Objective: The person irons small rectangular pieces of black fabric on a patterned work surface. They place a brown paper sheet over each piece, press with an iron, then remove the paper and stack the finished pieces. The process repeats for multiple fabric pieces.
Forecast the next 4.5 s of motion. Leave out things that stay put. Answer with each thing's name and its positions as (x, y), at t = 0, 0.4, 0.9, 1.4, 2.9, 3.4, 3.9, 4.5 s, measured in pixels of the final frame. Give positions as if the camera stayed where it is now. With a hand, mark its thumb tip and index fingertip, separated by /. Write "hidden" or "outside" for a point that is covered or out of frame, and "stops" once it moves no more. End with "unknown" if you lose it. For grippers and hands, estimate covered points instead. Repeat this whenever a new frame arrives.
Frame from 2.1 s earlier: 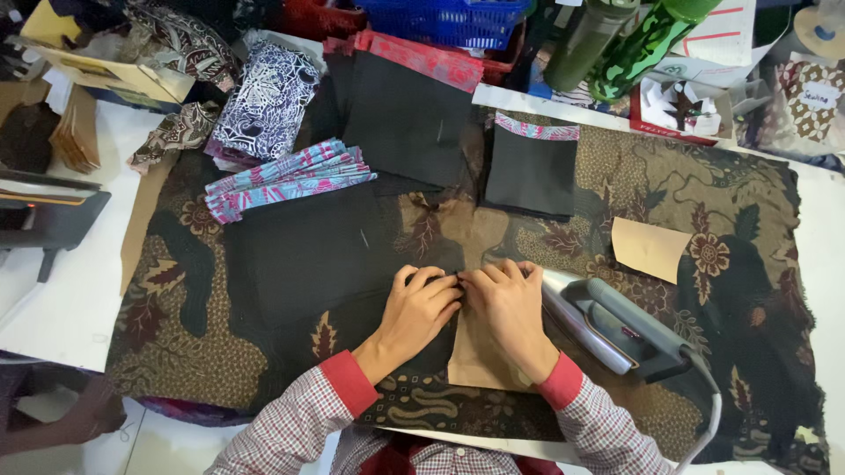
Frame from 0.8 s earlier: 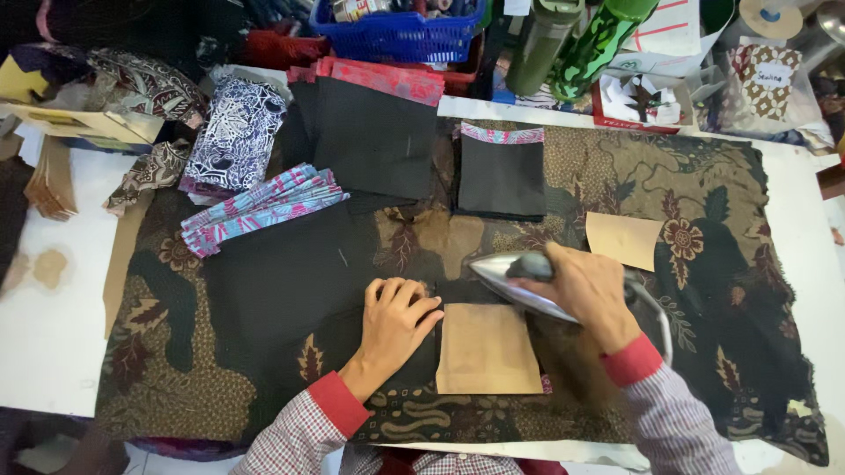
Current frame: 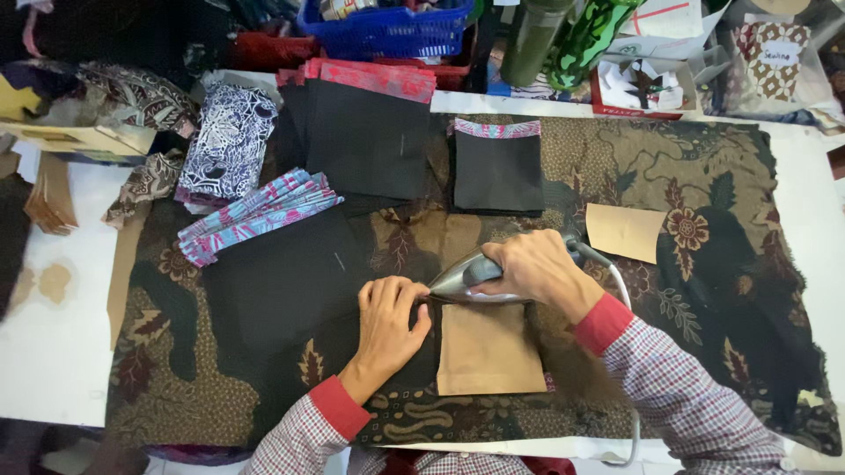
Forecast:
electric clothes iron: (491, 277) (511, 283) (652, 291) (761, 251) stops
large square brown paper sheet: (488, 348) (488, 348) (488, 348) (488, 348) (488, 348) (488, 348) (484, 340) (623, 235)
small brown paper piece: (625, 232) (625, 232) (625, 232) (625, 232) (485, 278) (501, 299) (614, 307) (614, 307)
black fabric piece with blue-pink trim: (437, 336) (438, 331) (484, 289) (485, 288) (444, 320) (449, 310) (485, 288) (488, 337)
left hand: (424, 309)/(424, 291) (423, 313)/(434, 294) (433, 318)/(435, 299) (436, 320)/(435, 297) (442, 322)/(439, 298) (443, 317)/(444, 279) (436, 310)/(444, 285) (431, 350)/(428, 340)
right hand: (475, 294)/(499, 263) (492, 300)/(515, 271) (649, 281)/(658, 259) (681, 317)/(700, 308) (488, 314)/(469, 281) (504, 323)/(488, 296) (534, 384)/(521, 361) (639, 337)/(650, 313)

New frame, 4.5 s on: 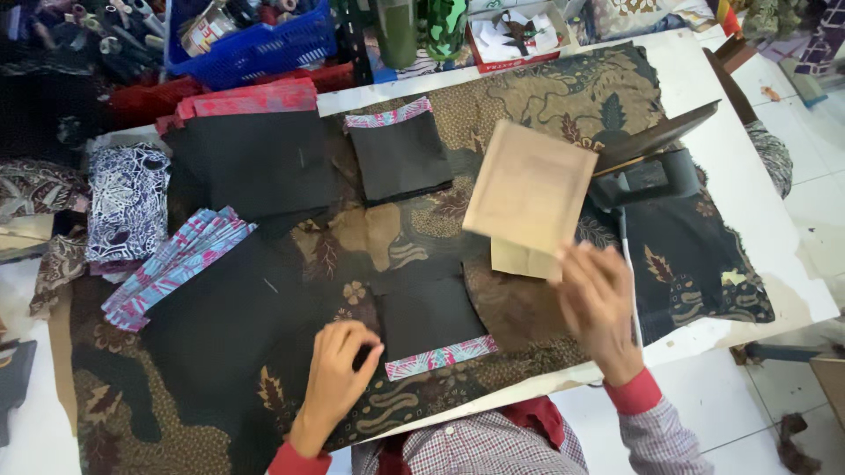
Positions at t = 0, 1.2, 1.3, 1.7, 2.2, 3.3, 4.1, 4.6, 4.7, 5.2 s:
electric clothes iron: (644, 165) (644, 165) (644, 165) (644, 165) (644, 165) (528, 328) (546, 336) (669, 182) (656, 155) (637, 161)
large square brown paper sheet: (531, 187) (509, 196) stops
black fabric piece with blue-pink trim: (430, 321) (429, 314) (432, 319) (436, 319) (428, 298) stops
left hand: (379, 350)/(373, 341) (395, 344)/(390, 337) (391, 344)/(387, 336) (372, 298)/(373, 295) (365, 276)/(363, 273) (370, 280)/(364, 271) (371, 280)/(364, 271) (370, 282)/(362, 267) stops
right hand: (561, 281)/(562, 256) (486, 348)/(480, 335) (495, 333)/(490, 323) (454, 255)/(445, 248) (575, 236)/(612, 226) (495, 330)/(527, 324) (513, 340)/(538, 337) (688, 182)/(695, 177) (679, 170)/(686, 156) (490, 243)/(491, 239)

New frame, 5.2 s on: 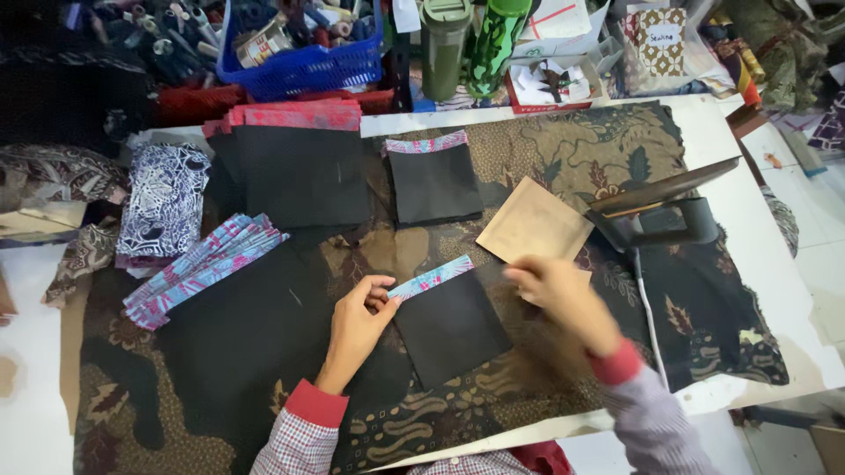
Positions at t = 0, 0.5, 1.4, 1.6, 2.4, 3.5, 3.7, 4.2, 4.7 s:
black fabric piece with blue-pink trim: (449, 323) (448, 256) (430, 172) (429, 173) (434, 164) (431, 169) (431, 170) (428, 176) (430, 178)
left hand: (398, 300)/(391, 282) (401, 238)/(397, 219) (383, 133)/(380, 124) (380, 139)/(379, 128) (416, 204)/(411, 196) (397, 219)/(400, 214) (396, 220)/(397, 217) (431, 189)/(405, 142) (423, 197)/(401, 146)
right hand: (514, 274)/(513, 270) (480, 211)/(479, 214) (462, 131)/(464, 136) (462, 133)/(467, 132) (455, 201)/(456, 193) (486, 209)/(475, 198) (486, 208)/(475, 198) (434, 171)/(447, 127) (448, 181)/(464, 130)

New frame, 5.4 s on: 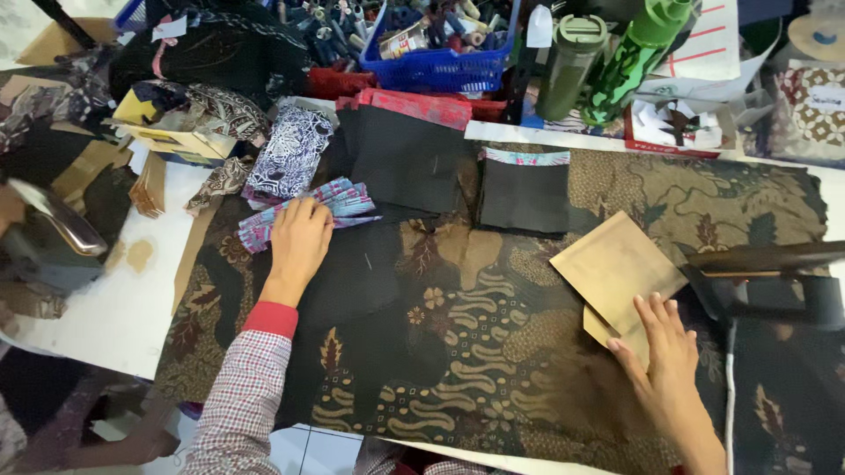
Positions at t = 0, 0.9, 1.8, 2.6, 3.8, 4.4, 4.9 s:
large square brown paper sheet: (618, 268) (634, 265) (531, 302) (494, 333) stops
black fabric piece with blue-pink trim: (327, 268) (440, 277) (487, 364) (498, 280) stops
left hand: (332, 225)/(327, 221) (447, 240)/(444, 235) (510, 423)/(515, 408) (449, 363)/(455, 298) (450, 369)/(454, 297) stops
right hand: (614, 347)/(641, 302) (630, 323)/(633, 299) (571, 372)/(558, 335) (521, 398)/(512, 360) (530, 382)/(527, 353) stops

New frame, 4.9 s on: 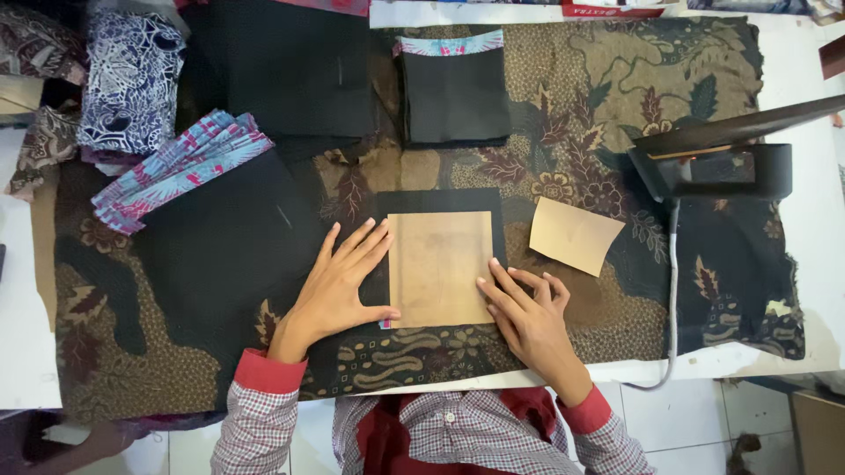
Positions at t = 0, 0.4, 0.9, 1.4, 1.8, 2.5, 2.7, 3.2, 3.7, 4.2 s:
black fabric piece with blue-pink trim: (441, 201) (441, 201) (441, 201) (441, 201) (441, 201) (441, 201) (441, 201) (512, 259) stops
left hand: (400, 318)/(389, 234) (399, 319)/(387, 237) (405, 322)/(389, 237) (406, 323)/(390, 235) (406, 321)/(390, 233) (416, 317)/(410, 246) (451, 317)/(476, 267) (462, 319)/(493, 267) (462, 314)/(483, 262) (464, 315)/(485, 260)
right hand: (491, 308)/(482, 280) (491, 309)/(481, 282) (492, 308)/(481, 282) (493, 306)/(482, 280) (496, 304)/(483, 279) (492, 305)/(488, 276) (492, 306)/(499, 273) (505, 319)/(529, 279) (501, 318)/(500, 282) (501, 318)/(500, 282)

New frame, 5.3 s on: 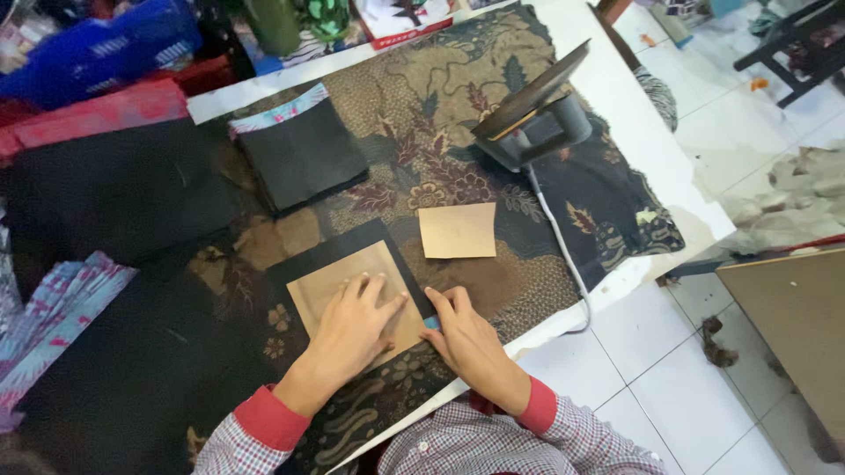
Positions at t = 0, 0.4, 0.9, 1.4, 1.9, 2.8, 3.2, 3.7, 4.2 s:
electric clothes iron: (536, 121) (536, 121) (536, 121) (536, 121) (536, 121) (492, 259) (456, 300) (444, 314) (423, 291)
large square brown paper sheet: (357, 306) (354, 306) (350, 302) (342, 300) (327, 291) (343, 304) (350, 310) (357, 314) (358, 320)
small brown paper piece: (458, 231) (458, 231) (458, 231) (451, 155) (426, 151) stops
black fabric piece with blue-pink trim: (409, 277) (407, 278) (398, 272) (337, 247) (303, 247) (325, 250) (331, 250) (331, 254) (333, 259)
left hand: (388, 347)/(403, 295) (394, 336)/(410, 294) (386, 331)/(416, 295) (375, 351)/(411, 310) (356, 319)/(375, 306) (376, 347)/(401, 305) (384, 347)/(404, 305) (391, 349)/(390, 294) (380, 358)/(373, 287)
right hand: (425, 335)/(429, 293) (423, 336)/(433, 325) (424, 344)/(424, 327) (425, 229)/(446, 168) (535, 187)/(591, 172) (489, 238)/(506, 232) (453, 304)/(460, 284) (436, 300)/(465, 294) (418, 277)/(446, 269)

